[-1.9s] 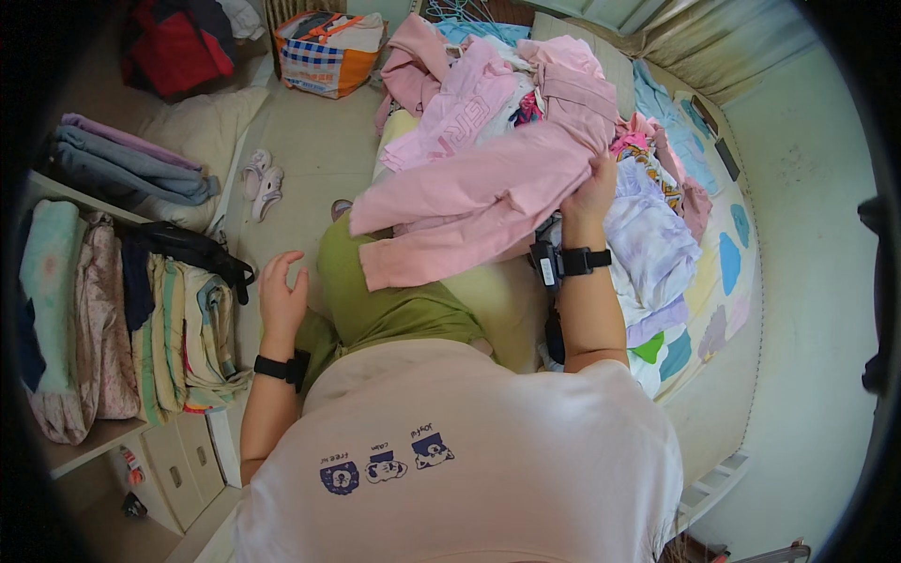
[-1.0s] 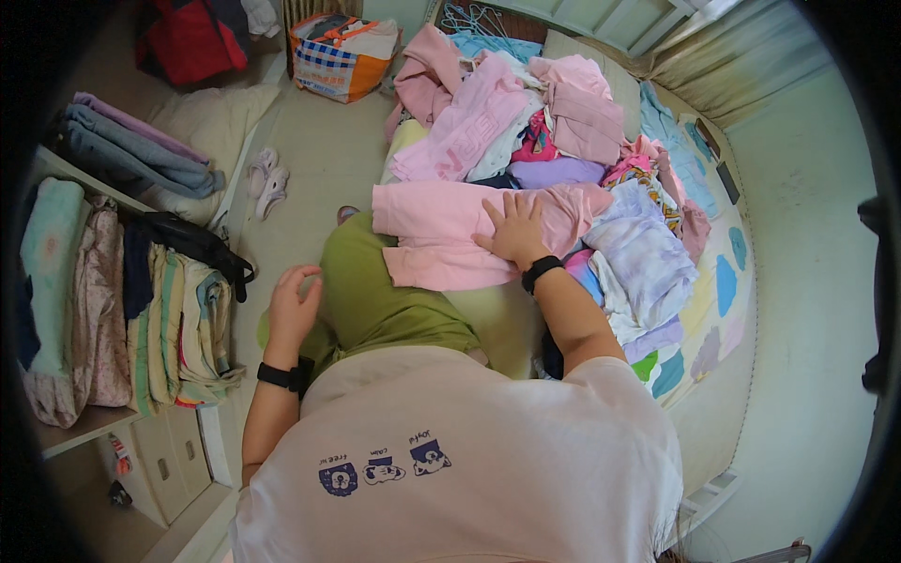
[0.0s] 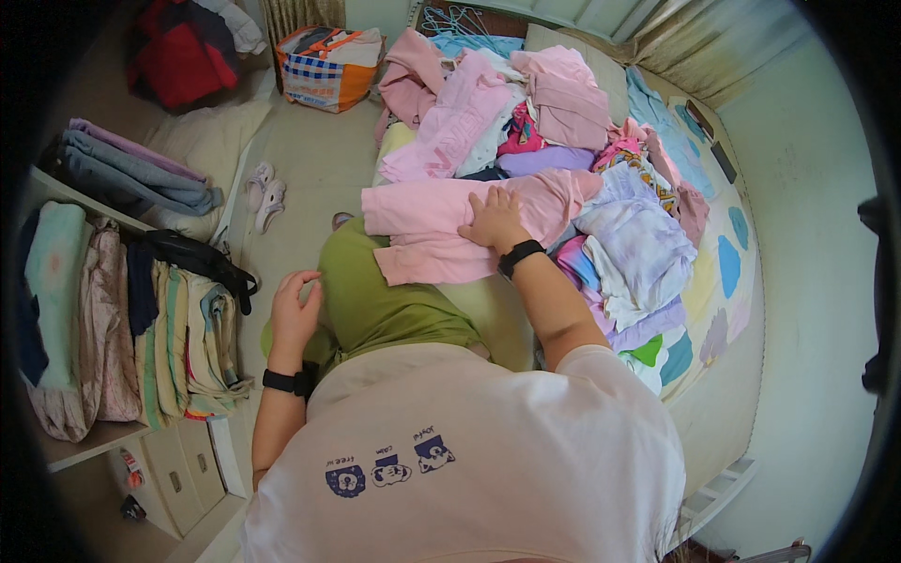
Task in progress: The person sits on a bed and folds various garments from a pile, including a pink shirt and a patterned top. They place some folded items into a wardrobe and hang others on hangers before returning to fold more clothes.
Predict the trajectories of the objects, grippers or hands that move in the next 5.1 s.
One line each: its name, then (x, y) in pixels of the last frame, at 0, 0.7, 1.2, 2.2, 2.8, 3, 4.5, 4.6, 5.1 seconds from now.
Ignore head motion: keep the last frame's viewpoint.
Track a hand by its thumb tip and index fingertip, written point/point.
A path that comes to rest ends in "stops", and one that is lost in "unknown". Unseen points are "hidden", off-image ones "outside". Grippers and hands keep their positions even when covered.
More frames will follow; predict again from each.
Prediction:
pink sweatpants: (472, 222) (473, 216) (479, 219) (487, 212) (492, 214) (492, 215) (468, 245) (464, 244) (451, 242)
left hand: (317, 285)/(316, 276) (303, 282)/(301, 277) (321, 289)/(317, 281) (342, 313)/(335, 289) stops
right hand: (463, 230)/(475, 194) (407, 240)/(406, 218) (415, 258)/(404, 233) (408, 260)/(399, 235) (402, 260)/(396, 237) (402, 263)/(395, 237) (483, 248)/(507, 237) (483, 245)/(506, 232) (560, 195)/(577, 192)

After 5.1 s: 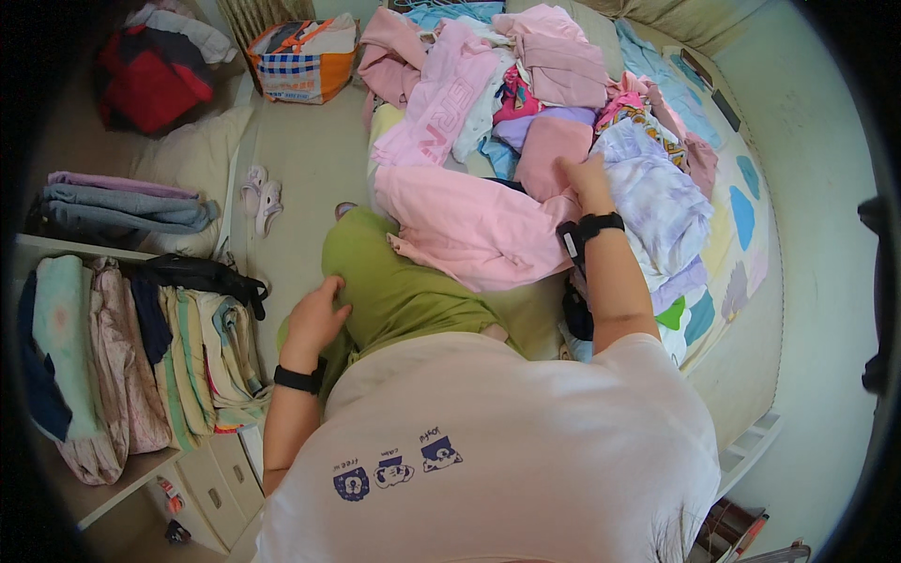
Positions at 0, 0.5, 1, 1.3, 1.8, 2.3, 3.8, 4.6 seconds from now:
folded salmon-pink garment: (552, 155) (478, 171) (476, 169) (474, 167) (468, 163) stops
light pink lettered garment: (443, 96) (443, 96) (443, 96) (443, 96) (433, 102) (438, 103) (350, 229) (260, 186)
left hand: (346, 309)/(338, 286) (346, 311)/(338, 286) (348, 311)/(339, 288) (349, 310)/(340, 289) (348, 312)/(341, 292) (347, 295)/(340, 282) (277, 227)/(280, 212) (238, 249)/(237, 238)
right hand: (565, 158)/(582, 154) (472, 199)/(468, 171) (462, 202)/(462, 168) (463, 201)/(467, 167) (448, 87)/(458, 62) (442, 71)/(452, 49) (385, 249)/(384, 238) (173, 124)/(172, 136)

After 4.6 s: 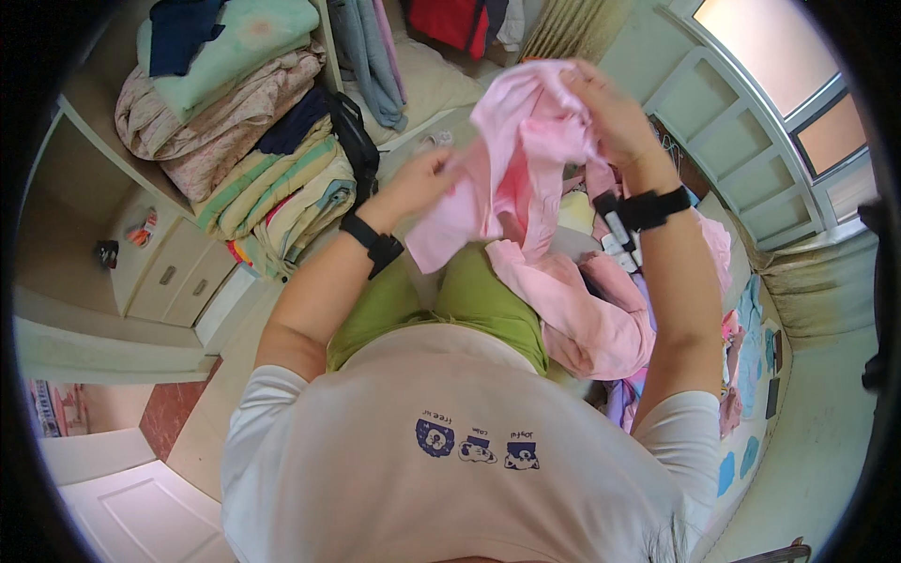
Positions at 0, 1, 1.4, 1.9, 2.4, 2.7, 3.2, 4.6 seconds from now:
pink sweatpants: (584, 317) (584, 317) (584, 317) (584, 317) (584, 317) (584, 317) (613, 327) (619, 269)
light pink lettered garment: (514, 155) (405, 132) (441, 198) (449, 124) (430, 114) (425, 173) (465, 246) (475, 249)
left hand: (457, 165)/(457, 159) (404, 112)/(411, 131) (410, 162)/(417, 139) (368, 25)/(361, 25) (347, 28)/(344, 27) (358, 78)/(355, 74) (411, 206)/(409, 196) (430, 211)/(429, 200)
right hand: (561, 76)/(544, 75) (481, 123)/(464, 59) (468, 142)/(462, 123) (537, 97)/(536, 82) (542, 79)/(533, 72) (495, 150)/(490, 142) (522, 297)/(529, 256) (593, 308)/(594, 278)

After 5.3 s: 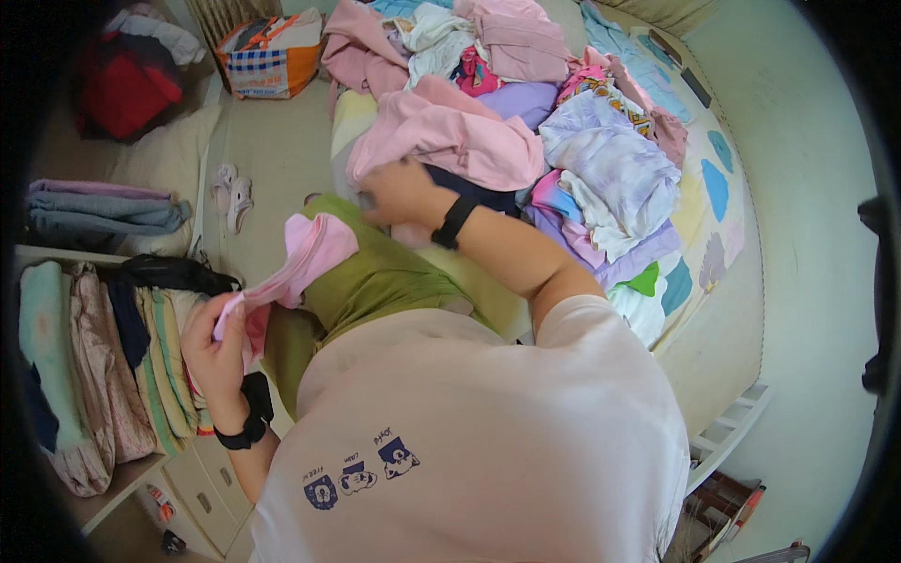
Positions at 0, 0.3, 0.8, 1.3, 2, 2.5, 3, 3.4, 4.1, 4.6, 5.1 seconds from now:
light pink lettered garment: (293, 267) (276, 296) (250, 315) (267, 290) (324, 224) (323, 218) (336, 208) (330, 214) (294, 273) (213, 276) (273, 328)
dusty pink elastic-waist pants: (669, 134) (669, 134) (669, 134) (669, 134) (669, 134) (668, 128) (668, 129) (669, 105) (515, 106) (460, 138) (311, 161)
left hand: (237, 307)/(232, 296) (240, 320)/(235, 309) (204, 304)/(192, 290) (203, 297)/(197, 293) (246, 197)/(241, 201) (250, 186)/(244, 190) (264, 174)/(257, 177) (266, 187)/(260, 190) (240, 277)/(233, 276) (148, 311)/(149, 305) (262, 282)/(240, 246)
right hand: (363, 230)/(360, 198) (270, 300)/(271, 290) (231, 307)/(240, 293) (258, 226)/(254, 212) (643, 133)/(643, 136) (635, 138)/(638, 139) (634, 126)/(637, 130) (619, 37)/(618, 25) (414, 162)/(405, 152) (494, 77)/(499, 79) (291, 301)/(282, 293)

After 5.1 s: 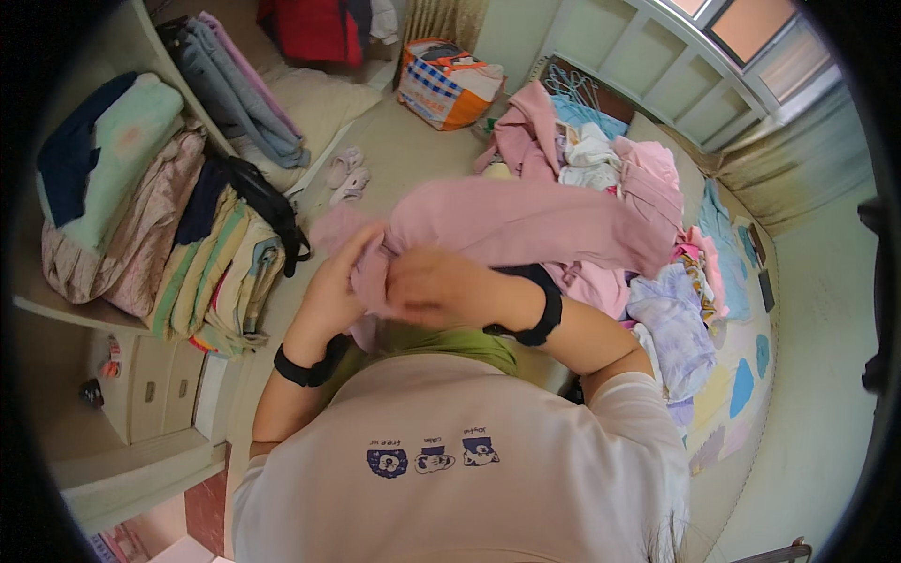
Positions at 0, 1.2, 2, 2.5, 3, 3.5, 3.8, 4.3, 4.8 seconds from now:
light pink lettered garment: (366, 317) (312, 321) (277, 292) (144, 274) (205, 326) (205, 250) (250, 322) (284, 383) (290, 372)
dusty pink elastic-waist pants: (507, 225) (447, 270) (316, 193) (217, 194) (224, 185) (271, 175) (264, 268) (293, 335) (310, 322)
left hand: (381, 275)/(384, 237) (399, 276)/(369, 229) (206, 193)/(205, 189) (87, 160)/(92, 141) (94, 154)/(93, 143) (132, 138)/(130, 130) (163, 244)/(156, 226) (196, 340)/(190, 321) (206, 315)/(202, 291)
right hand: (405, 309)/(402, 298) (392, 236)/(387, 220) (393, 70)/(381, 51) (324, 29)/(309, 25) (325, 25)/(317, 18) (353, 73)/(338, 73) (390, 234)/(372, 233) (387, 308)/(386, 309) (390, 304)/(388, 303)

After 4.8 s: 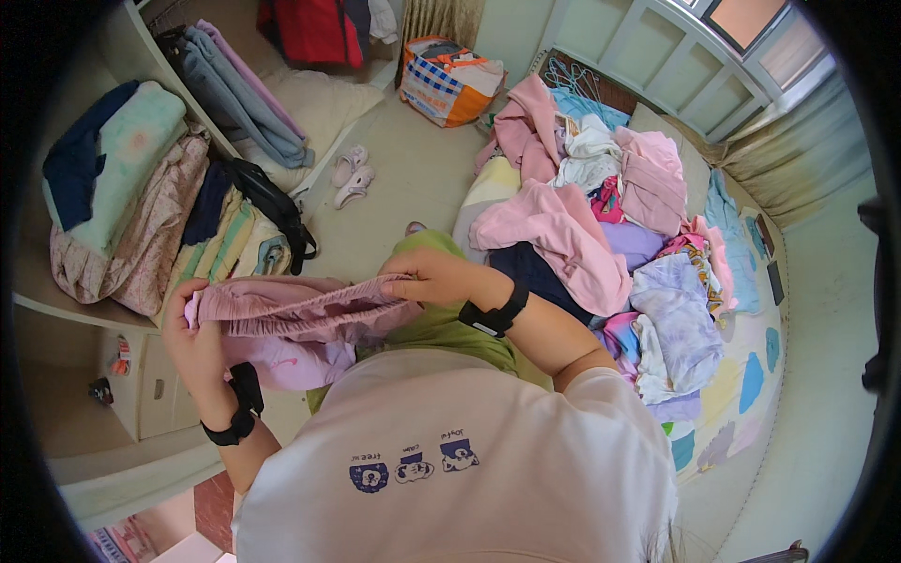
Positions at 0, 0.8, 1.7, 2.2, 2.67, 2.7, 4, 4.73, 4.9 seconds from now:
light pink lettered garment: (289, 362) (286, 370) (206, 126) (150, 77) (145, 77) (143, 77) (148, 61) (179, 71) (178, 75)
dusty pink elastic-waist pants: (303, 310) (298, 316) (239, 113) (196, 50) (196, 45) (197, 44) (197, 31) (189, 45) (183, 49)
white hanger with yellow tips: hidden hidden hidden hidden hidden hidden hidden (234, 25) outside
left hand: (208, 307)/(204, 284) (230, 281)/(228, 268) (218, 120)/(215, 110) (160, 73)/(156, 69) (154, 73)/(147, 73) (153, 72)/(146, 73) (155, 57)/(146, 61) (141, 55)/(119, 83) (136, 54)/(118, 82)
right hand: (385, 295)/(385, 294) (388, 315)/(377, 299) (302, 158)/(298, 160) (201, 49)/(196, 57) (171, 79)/(172, 82) (169, 79)/(169, 84) (178, 67)/(182, 69) (242, 30)/(242, 42) outside

